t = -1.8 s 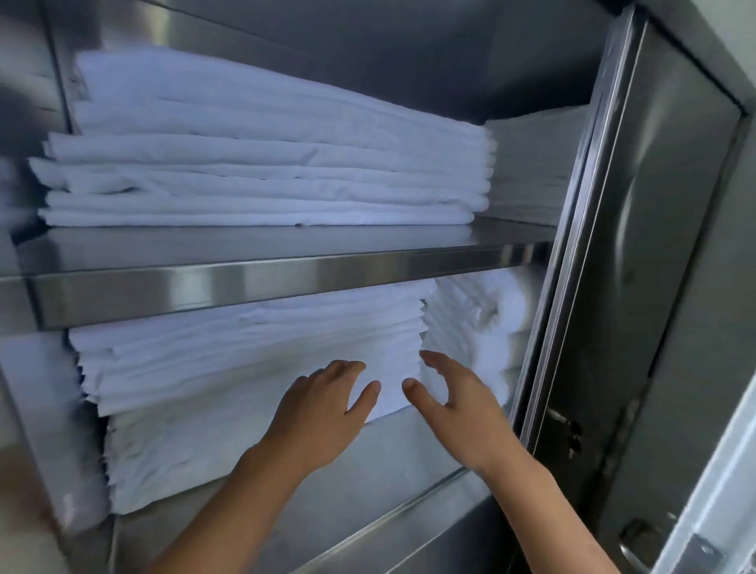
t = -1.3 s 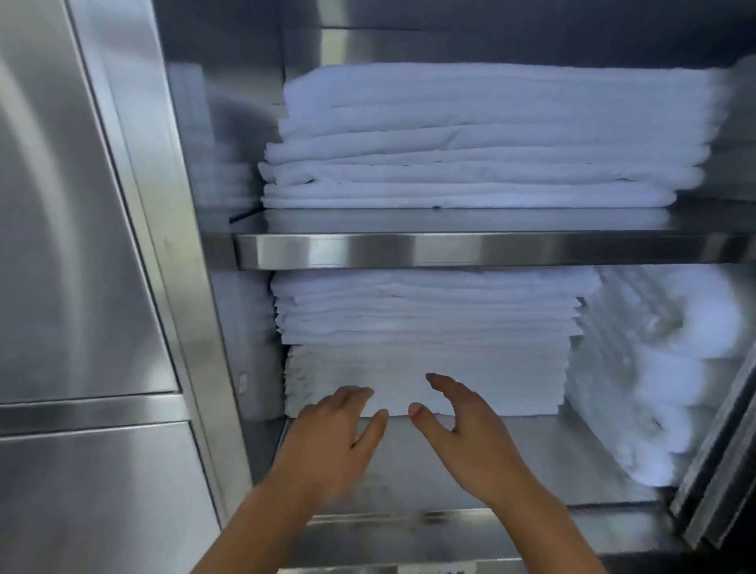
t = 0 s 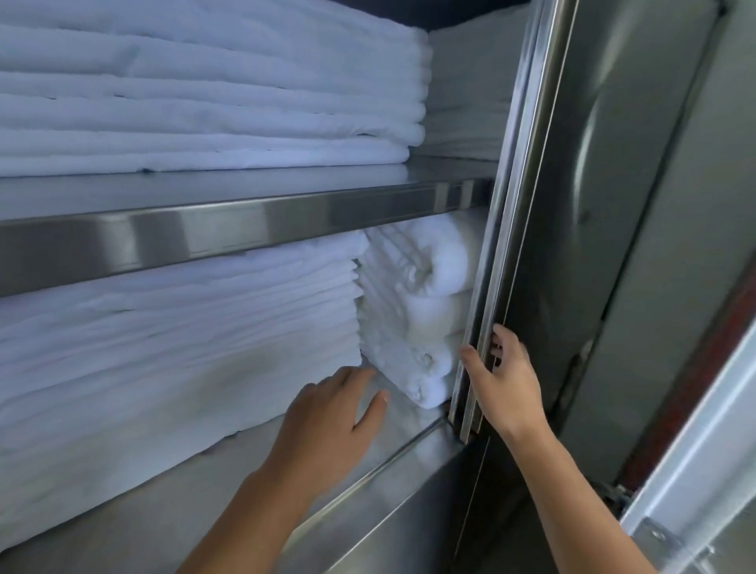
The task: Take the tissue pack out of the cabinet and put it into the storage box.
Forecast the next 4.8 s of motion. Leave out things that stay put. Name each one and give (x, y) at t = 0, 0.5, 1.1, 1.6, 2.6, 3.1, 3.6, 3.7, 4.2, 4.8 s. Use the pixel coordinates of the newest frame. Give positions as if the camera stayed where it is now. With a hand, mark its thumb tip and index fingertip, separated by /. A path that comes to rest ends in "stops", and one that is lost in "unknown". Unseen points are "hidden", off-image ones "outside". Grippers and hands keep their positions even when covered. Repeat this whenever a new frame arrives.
steel sliding cabinet door with keys: (591, 207) (586, 224) (505, 263) (362, 277) (271, 519) stops
left hand: (379, 392)/(374, 374) (360, 395)/(350, 377) outside/(217, 537) outside outside outside outside outside outside outside
right hand: (464, 344)/(495, 320) (449, 358)/(475, 326) (349, 454)/(359, 402) outside/(119, 546) outside outside outside outside outside outside

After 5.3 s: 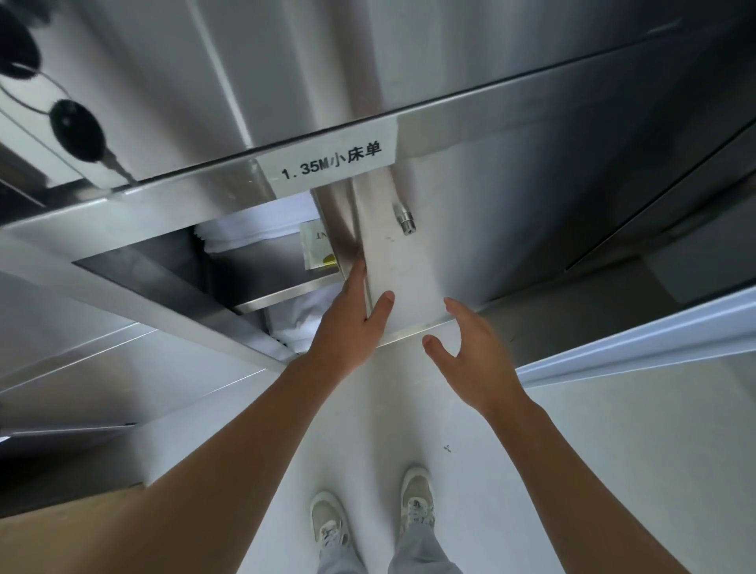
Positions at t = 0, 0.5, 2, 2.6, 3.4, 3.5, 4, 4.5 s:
steel sliding cabinet door with keyless lock: (496, 219) (574, 191) (510, 233) stops
pale green and yellow tissue pack: (317, 245) (317, 245) (317, 245) (317, 245) (347, 262) (348, 268) (306, 428) outside
left hand: (389, 290)/(369, 253) (455, 266)/(433, 234) (321, 344)/(317, 333) (309, 306)/(307, 296) (297, 310)/(296, 303) (296, 318)/(294, 311) (236, 450)/(247, 422) outside
right hand: (425, 335)/(446, 298) (471, 326)/(491, 295) (365, 342)/(377, 312) (330, 286)/(339, 253) (358, 284)/(356, 269) (363, 287)/(361, 276) (335, 430)/(330, 419) (58, 514)/(62, 483)

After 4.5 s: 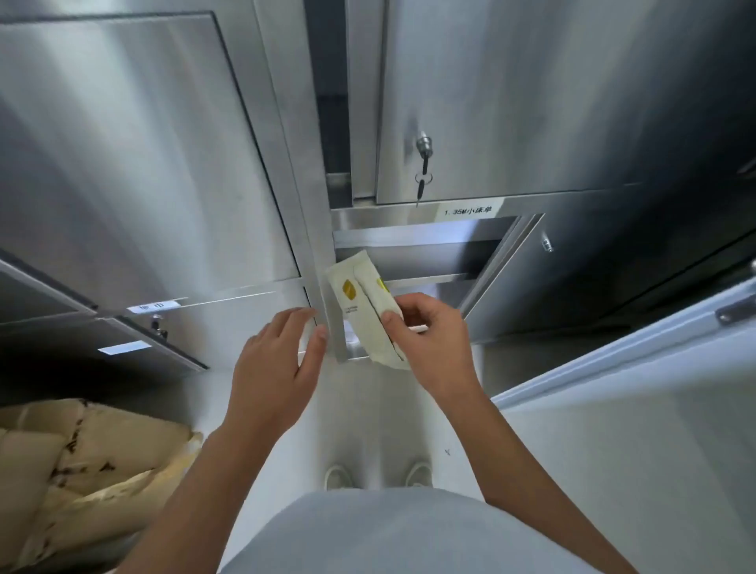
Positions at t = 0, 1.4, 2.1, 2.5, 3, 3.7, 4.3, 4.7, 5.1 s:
pale green and yellow tissue pack: (371, 310) (268, 390) outside outside outside outside outside outside outside
left hand: (321, 329)/(317, 314) (214, 506)/(197, 493) unknown
right hand: (389, 312)/(386, 303) (294, 373)/(291, 376) outside outside outside outside outside outside outside

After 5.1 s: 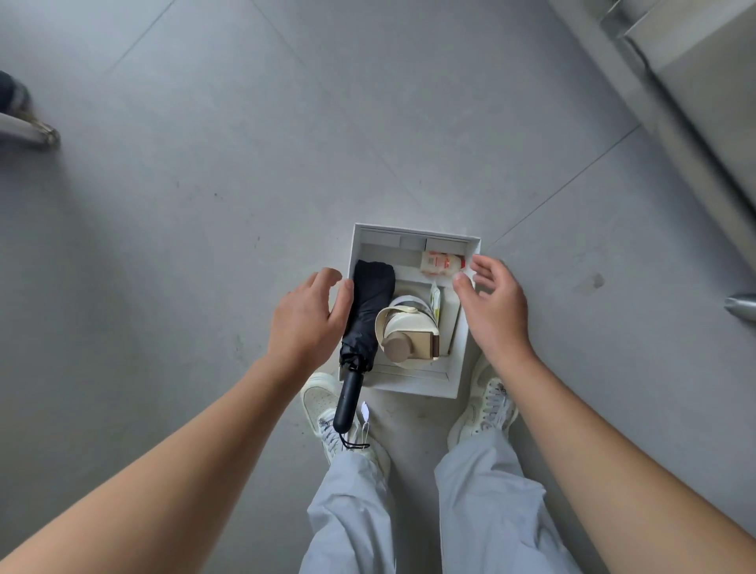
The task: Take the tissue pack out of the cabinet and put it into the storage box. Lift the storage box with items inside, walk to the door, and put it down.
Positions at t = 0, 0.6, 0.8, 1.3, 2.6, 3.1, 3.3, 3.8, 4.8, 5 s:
left hand: (347, 282)/(342, 284) (353, 304)/(353, 298) (345, 315)/(350, 305) (326, 330)/(327, 307) unknown
right hand: (461, 273)/(474, 256) (459, 311)/(459, 306) (462, 316)/(458, 314) (470, 322)/(468, 335) unknown

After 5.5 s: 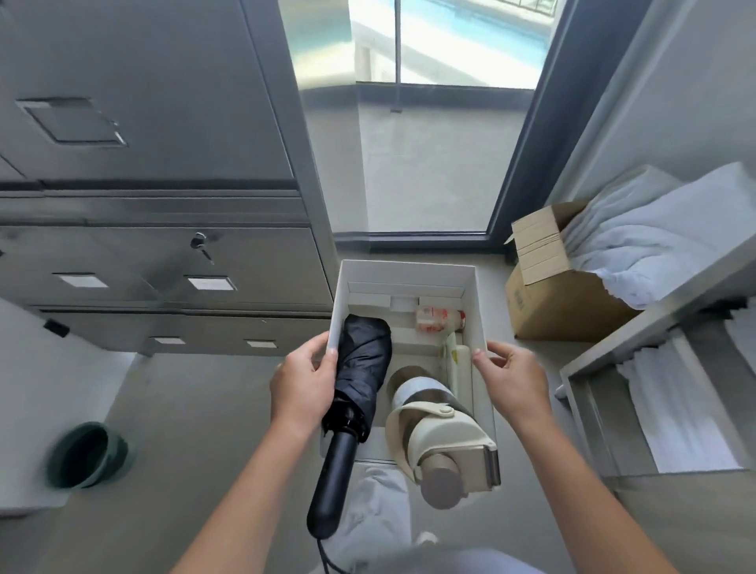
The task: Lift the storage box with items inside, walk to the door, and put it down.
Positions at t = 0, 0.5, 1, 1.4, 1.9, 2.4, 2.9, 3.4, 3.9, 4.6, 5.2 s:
pale green and yellow tissue pack: (449, 365) (481, 239) (490, 170) (470, 151) (452, 162) (444, 229) (441, 277) (438, 276) (438, 277) (438, 278) (437, 267)
white storage box with items: (409, 362) (450, 238) (463, 173) (447, 155) (434, 164) (429, 234) (430, 274) (428, 274) (428, 276) (428, 276) (426, 263)
left hand: (330, 346)/(331, 331) (397, 214)/(393, 208) (420, 163)/(415, 162) (408, 145)/(405, 145) (400, 156)/(399, 155) (402, 230)/(400, 230) (406, 271)/(402, 271) (405, 272)/(402, 270) (405, 275)/(402, 276) (404, 282)/(402, 284) (403, 272)/(403, 275)
right hand: (475, 348)/(485, 341) (505, 233)/(512, 236) (505, 167)/(504, 175) (482, 145)/(482, 151) (466, 161)/(464, 167) (455, 233)/(454, 239) (452, 271)/(450, 275) (449, 275)/(450, 276) (448, 275)/(448, 276) (451, 281)/(449, 283) (446, 269)/(446, 272)

